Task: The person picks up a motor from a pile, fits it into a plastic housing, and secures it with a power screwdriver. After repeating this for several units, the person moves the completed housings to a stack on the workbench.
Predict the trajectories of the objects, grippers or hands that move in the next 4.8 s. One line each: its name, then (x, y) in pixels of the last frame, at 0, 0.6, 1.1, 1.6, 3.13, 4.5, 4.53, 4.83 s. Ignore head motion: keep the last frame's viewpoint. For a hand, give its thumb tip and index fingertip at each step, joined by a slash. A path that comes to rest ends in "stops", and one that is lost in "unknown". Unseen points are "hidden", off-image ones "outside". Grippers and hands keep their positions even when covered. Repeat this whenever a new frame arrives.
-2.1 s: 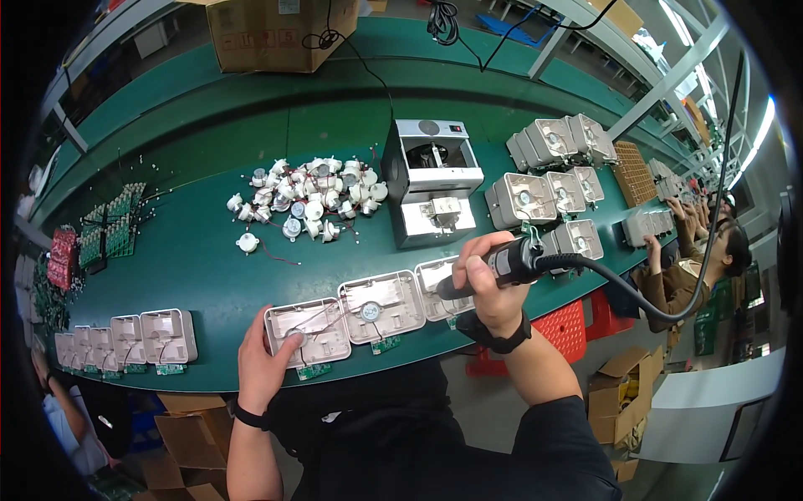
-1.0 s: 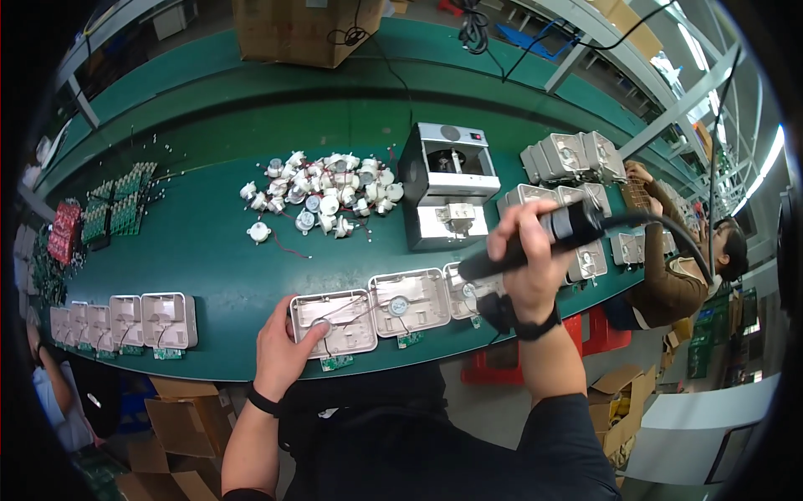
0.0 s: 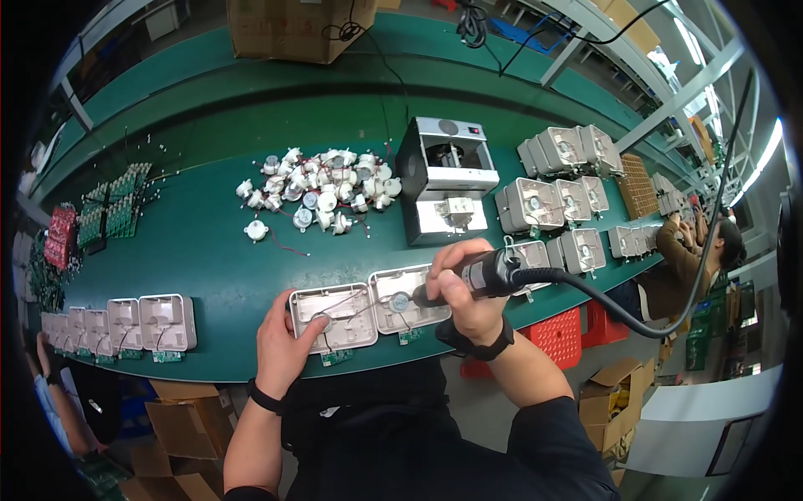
black corded power screwdriver: (470, 279) (539, 216) (478, 286) (531, 259) (428, 302) (374, 298) (367, 297) (384, 292)
white plastic housing: (334, 318) (361, 317) (362, 317) (361, 315) (359, 313) hidden hidden (418, 296)
left hand: (322, 321)/(296, 294) (346, 325)/(316, 295) (350, 324)/(319, 294) (348, 322)/(319, 291) (355, 320)/(324, 291) (380, 313)/(372, 281) (373, 313)/(365, 286) (376, 303)/(371, 286)
right hand: (450, 275)/(457, 258) (525, 188)/(525, 190) (449, 284)/(459, 266) (511, 246)/(515, 233) (395, 297)/(407, 278) (347, 313)/(362, 290) (341, 313)/(358, 290) (353, 308)/(373, 288)

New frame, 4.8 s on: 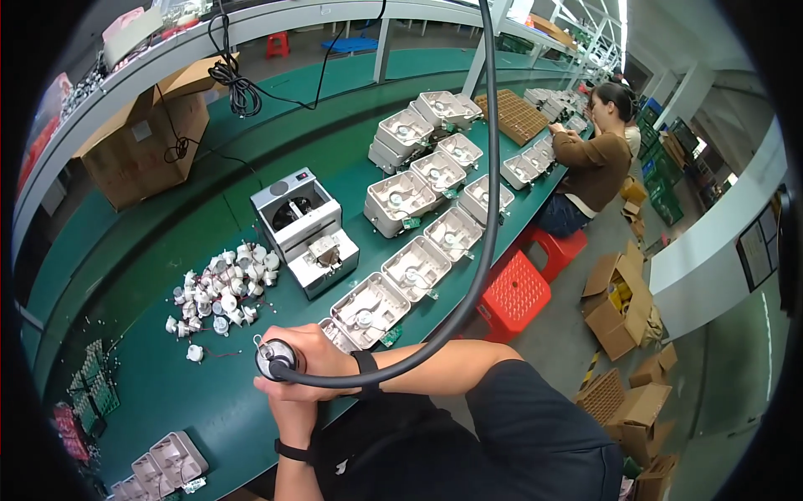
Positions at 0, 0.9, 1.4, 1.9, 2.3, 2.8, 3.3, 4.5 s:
black corded power screwdriver: (277, 359) (271, 393) (233, 419) (240, 411) (250, 406) (260, 413) (267, 412) (315, 371)
white plastic housing: (331, 341) (321, 355) (321, 355) (333, 349) (371, 322) (389, 316) stops
white plastic housing: (370, 311) (370, 311) (370, 311) (374, 303) (408, 282) (423, 268) (423, 271) hidden
white plastic housing: (417, 268) (417, 268) (417, 268) (421, 262) (450, 244) (471, 234) stops
white plastic housing: (454, 233) (454, 233) (454, 233) (457, 230) (479, 215) (497, 203) stops
left hand: (305, 364)/(295, 352) (316, 424)/(277, 390) (280, 437)/(267, 434) (289, 430)/(283, 431) (299, 429)/(291, 431) (308, 436)/(296, 432) (316, 434)/(307, 436) (345, 411)/(333, 404)
right hand: (260, 383)/(267, 361) (246, 419)/(246, 395) (288, 415)/(281, 386) (314, 397)/(309, 384) (350, 374)/(342, 360) (379, 325)/(384, 313) (401, 304)/(412, 306) (317, 389)/(294, 348)

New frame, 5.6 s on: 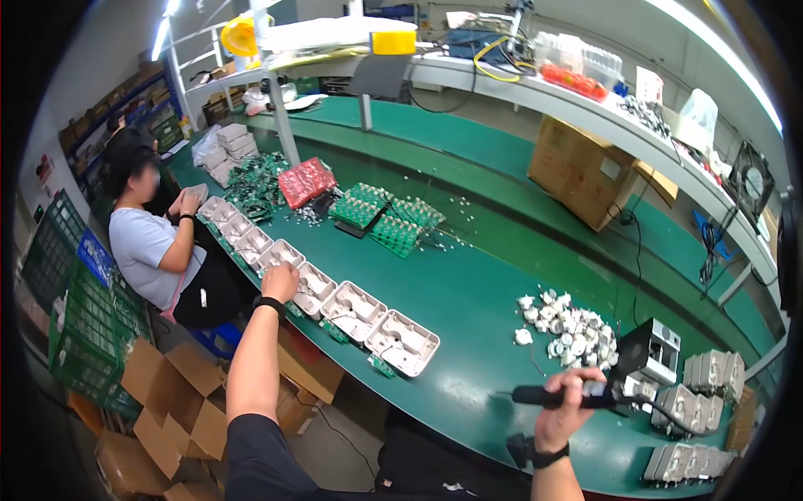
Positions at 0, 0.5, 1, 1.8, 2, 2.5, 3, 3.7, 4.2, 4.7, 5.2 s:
black corded power screwdriver: (565, 397) (571, 395) (638, 439) (656, 403) (651, 405) (648, 409) (655, 403) stops
white plastic housing: (403, 343) (480, 392) (553, 439) (597, 440) stops
white plastic housing: (353, 312) (425, 359) (501, 415) (556, 426) stops
white plastic housing: (310, 289) (372, 331) (452, 380) (507, 399) stops
white plastic housing: (279, 262) (329, 293) (400, 339) (453, 370) stops
small white wired motor: hidden hidden hidden hidden hidden hidden hidden hidden (616, 311) (623, 379) (568, 448)
small white wired motor: hidden hidden hidden hidden hidden hidden (513, 317) (517, 295) (521, 273) (551, 438) (556, 440)
small white wired motor: hidden hidden hidden hidden hidden hidden hidden hidden (535, 262) (559, 428) (538, 451)
small white wired motor: hidden hidden hidden hidden hidden hidden hidden hidden (548, 249) (573, 418) (530, 464)
left hand: (294, 271)/(287, 267) (357, 309)/(346, 308) (430, 354)/(414, 354) (514, 329)/(527, 294) (509, 337)/(524, 310) (518, 326)/(524, 314) (529, 293)/(540, 312) (520, 306)/(514, 315) (543, 239)/(562, 250) (569, 396)/(583, 402) (553, 458)/(563, 440)
right hand: (573, 379)/(584, 371) (564, 378)/(576, 372) (641, 424)/(650, 417) (656, 393)/(667, 388) (650, 399)/(667, 386) (652, 403)/(667, 390) (540, 336)/(540, 328) (595, 331)/(597, 319) (610, 318)/(614, 310) (633, 382)/(624, 365) (575, 460)/(581, 438)

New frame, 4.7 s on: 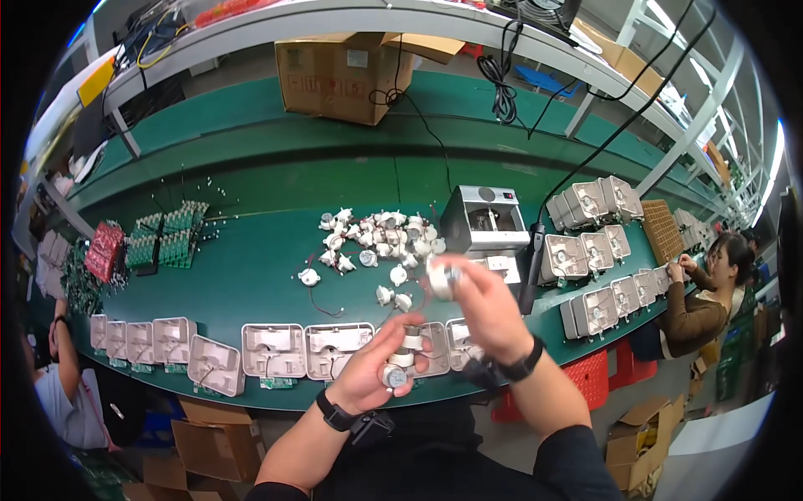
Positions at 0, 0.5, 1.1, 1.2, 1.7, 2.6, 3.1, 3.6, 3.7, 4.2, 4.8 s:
small white wired motor: (442, 276) (424, 376) (483, 348) (479, 347) (472, 345) stops
small white wired motor: (394, 376) (398, 378) (397, 387) (396, 386) (393, 400) (410, 370) (402, 354) stops
small white wired motor: (401, 358) (389, 394) (385, 404) (383, 402) (368, 404) (319, 375) (310, 383) (361, 411) (359, 415) (340, 352) (345, 350)
small white wired motor: (412, 341) (392, 410) (386, 421) (384, 421) (364, 413) (331, 400) (311, 410) (304, 414) (303, 414) (296, 418) hidden
left hand: (388, 322)/(416, 317) (413, 393)/(420, 366) (407, 403)/(405, 375) (398, 399)/(398, 369) (389, 414)/(391, 389) (336, 376)/(331, 354) (312, 385)/(314, 361) (356, 414)/(351, 396) (352, 419)/(347, 401) (294, 405)/(298, 391) (356, 403)/(341, 366)
right hand: (453, 276)/(436, 259) (441, 385)/(431, 360) (488, 362)/(490, 341) (489, 358)/(487, 340) (485, 355)/(476, 343) (422, 383)/(415, 362) (415, 363)/(405, 351) (359, 416)/(359, 397) (357, 419)/(356, 398) (337, 367)/(336, 351) (342, 358)/(344, 346)

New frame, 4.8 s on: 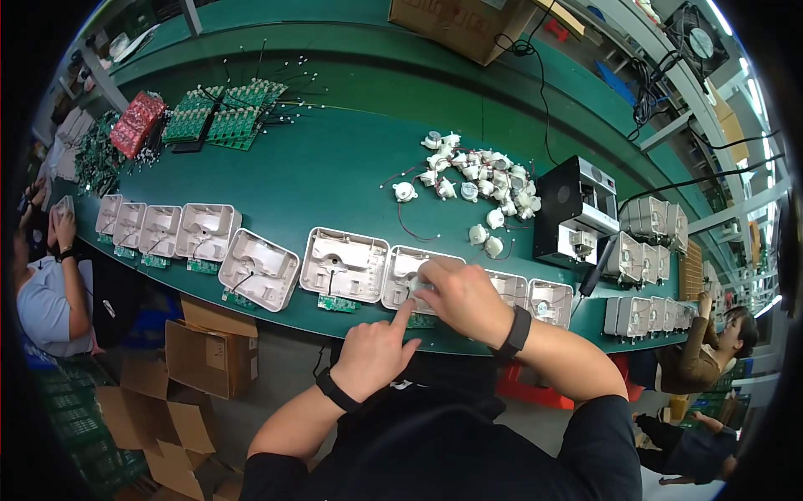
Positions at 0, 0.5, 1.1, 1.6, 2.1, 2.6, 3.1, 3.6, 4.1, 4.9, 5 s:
black corded power screwdriver: (597, 264) (597, 264) (597, 264) (597, 264) (597, 264) (597, 264) (595, 241) (672, 287) (664, 244) (631, 323) (627, 323)
white plastic housing: (345, 264) (345, 264) (345, 264) (345, 264) (345, 264) (350, 271) (334, 268) (329, 268) (355, 280) stops
small white wired motor: (420, 284) (408, 287) (404, 282) (413, 285) (421, 289) stops
small white wired motor: hidden hidden hidden (426, 355) (319, 294) (328, 272) (311, 269) (309, 268) (335, 279) stops
left hand: (415, 345)/(410, 301) (410, 346)/(402, 304) (394, 330)/(392, 307) (431, 373)/(441, 342) (325, 310)/(320, 288) (321, 285)/(322, 264) (304, 281)/(303, 250) (307, 280)/(303, 256) (333, 290)/(327, 268) stops
right hand: (423, 293)/(430, 280) (409, 289)/(417, 281) (409, 348)/(419, 346) (483, 316)/(471, 335) (433, 397)/(432, 364) (582, 338)/(588, 319) (587, 249)/(602, 247) (678, 267)/(676, 254) (662, 218)/(656, 219) (627, 307)/(628, 302) (622, 306)/(624, 302)

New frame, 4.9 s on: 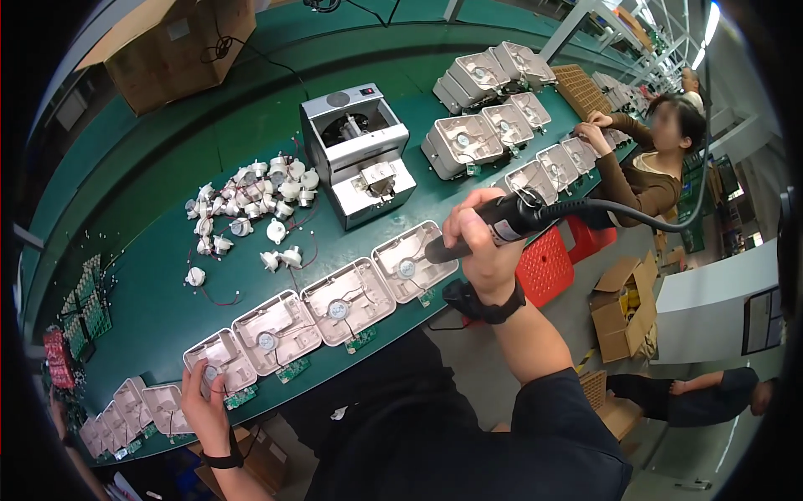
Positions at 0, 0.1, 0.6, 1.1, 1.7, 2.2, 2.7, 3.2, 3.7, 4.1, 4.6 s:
black corded power screwdriver: (487, 228) (483, 231) (470, 230) (468, 189) (469, 166) (446, 216) (462, 159) (465, 223) (427, 253) (469, 184) (459, 225)
white plastic housing: (220, 363) (220, 364) (220, 365) (223, 352) (223, 353) (223, 352) (233, 347) (243, 340) (243, 341) (249, 340) (260, 334)
small white wired motor: (211, 373) (210, 373) (211, 374) (215, 364) (217, 363) (216, 362) (228, 355) (236, 349) (236, 350) (242, 348) (253, 342)
left hand: (218, 377)/(202, 363) (218, 378)/(202, 364) (220, 380)/(204, 365) (223, 371)/(206, 354) (224, 370)/(207, 354) (224, 368)/(207, 353) (236, 363)/(217, 348) (246, 356)/(226, 341) (246, 355)/(225, 340) (252, 356)/(232, 342) (263, 347)/(241, 337)
right hand: (466, 214)/(467, 205) (460, 217)/(462, 207) (444, 217)/(449, 211) (447, 173)/(448, 180) (445, 148)/(446, 143) (418, 210)/(422, 200) (429, 139)/(430, 133) (443, 209)/(444, 198) (393, 253)/(400, 237) (440, 162)/(443, 154) (437, 212)/(439, 195)

